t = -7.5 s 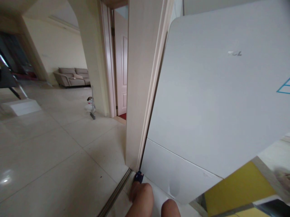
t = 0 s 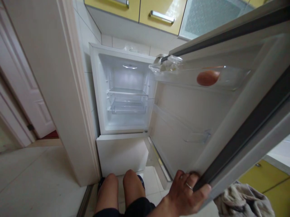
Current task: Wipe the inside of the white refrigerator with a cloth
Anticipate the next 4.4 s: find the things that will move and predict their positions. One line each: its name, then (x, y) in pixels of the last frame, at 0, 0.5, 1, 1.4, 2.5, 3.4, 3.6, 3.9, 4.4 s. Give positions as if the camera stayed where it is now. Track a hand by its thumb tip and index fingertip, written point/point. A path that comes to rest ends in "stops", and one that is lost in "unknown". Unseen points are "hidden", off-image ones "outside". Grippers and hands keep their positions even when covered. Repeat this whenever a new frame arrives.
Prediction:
white upper refrigerator door: (199, 112) (205, 107) (206, 105) (200, 102) stops
brown and beige patterned cloth: hidden hidden (255, 199) (181, 132) (161, 137) (193, 149) (195, 144) (206, 134) (169, 119)
left hand: (207, 195)/(209, 186) (205, 200)/(207, 193) (206, 197)/(210, 193) (163, 204)/(169, 201) (133, 204)/(136, 200) (133, 202)/(135, 200) stops

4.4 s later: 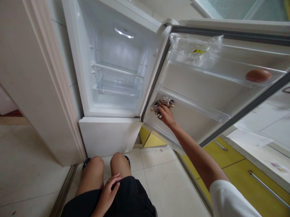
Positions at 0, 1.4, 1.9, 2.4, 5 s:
brown and beige patterned cloth: (163, 106) (222, 136) (218, 144) (199, 161) (138, 122)
right hand: (160, 115)/(157, 108) (224, 139)/(237, 131) (221, 147)/(228, 141) (199, 163)/(201, 162) (141, 124)/(139, 123)

